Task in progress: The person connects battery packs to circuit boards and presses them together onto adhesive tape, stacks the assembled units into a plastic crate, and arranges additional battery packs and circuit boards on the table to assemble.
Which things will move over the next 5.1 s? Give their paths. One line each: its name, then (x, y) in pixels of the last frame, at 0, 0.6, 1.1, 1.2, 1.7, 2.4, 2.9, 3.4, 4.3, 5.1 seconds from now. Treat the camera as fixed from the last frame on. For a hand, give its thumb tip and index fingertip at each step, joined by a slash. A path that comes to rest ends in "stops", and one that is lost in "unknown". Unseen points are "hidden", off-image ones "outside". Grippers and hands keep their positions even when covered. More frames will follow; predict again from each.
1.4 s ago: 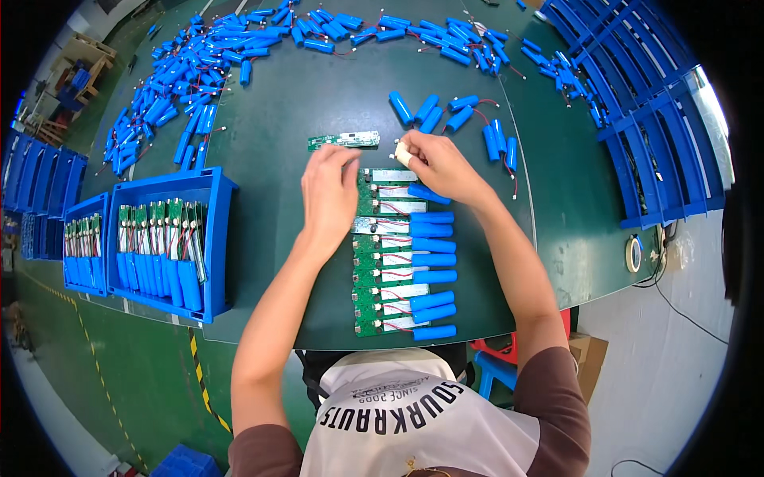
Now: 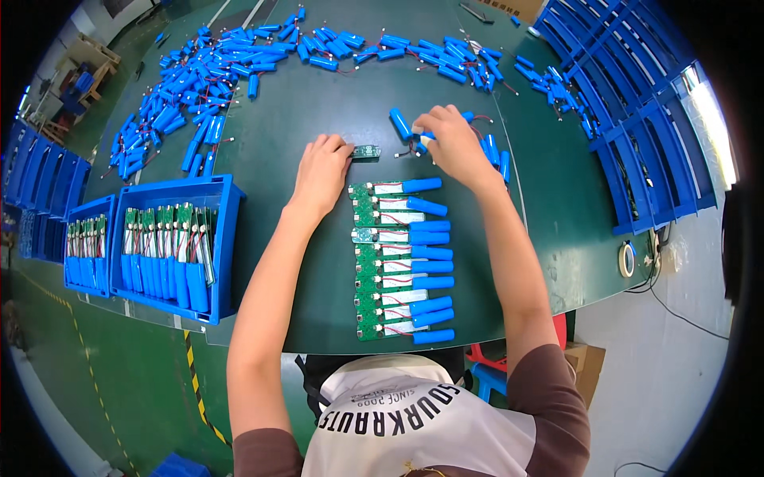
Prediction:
green and white circuit board: (356, 153) (335, 144) (379, 170) (378, 170) (384, 171) (369, 176) stops
blue battery pack with wire: (505, 166) (505, 166) (505, 166) (505, 162) (485, 149) hidden hidden hidden hidden hidden
left hand: (345, 161)/(347, 146) (341, 142)/(332, 137) (367, 162)/(362, 156) (363, 157)/(359, 151) (375, 161)/(377, 141) (359, 189)/(363, 175) (361, 188)/(364, 174) (362, 188)/(368, 176) (364, 183)/(369, 176) (437, 285)/(414, 236)
right hand: (430, 141)/(418, 129) (434, 119)/(433, 108) (513, 202)/(506, 189) (502, 200)/(498, 189) (423, 147)/(420, 141) (382, 167)/(382, 167) (382, 169)/(379, 167) (383, 170)/(388, 168) (383, 168)/(383, 172) (398, 175)/(381, 169)

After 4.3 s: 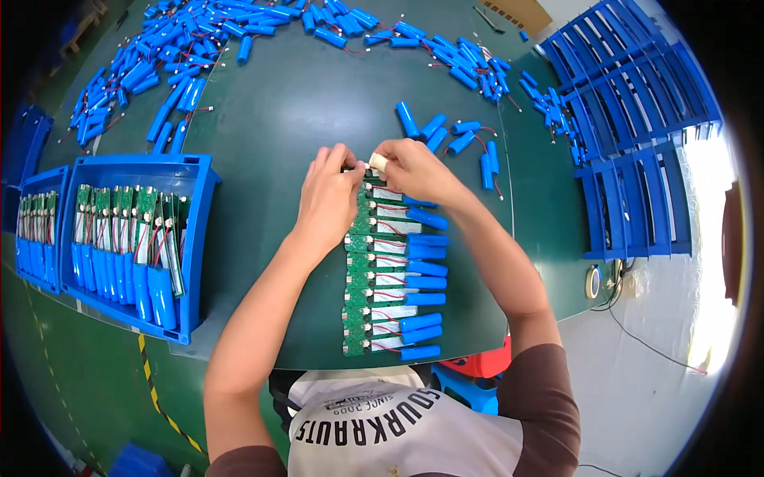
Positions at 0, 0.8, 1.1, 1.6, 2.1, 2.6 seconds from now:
green and white circuit board: (366, 171) (379, 176) (417, 176) (410, 185) (420, 188) (431, 257)
row of assembled battery and circuit board units: (395, 270) (390, 271) (363, 252) (353, 248) (365, 243) (240, 265)
left hand: (357, 179)/(363, 172) (425, 298)/(410, 247) (377, 296)/(387, 237) (375, 311)/(342, 273) (386, 287)/(359, 256) (277, 323)/(228, 264)
right hand: (381, 166)/(378, 169) (401, 179)/(380, 167) (419, 222)/(418, 186) (392, 299)/(366, 252) (393, 294)/(373, 240) (276, 335)/(265, 251)

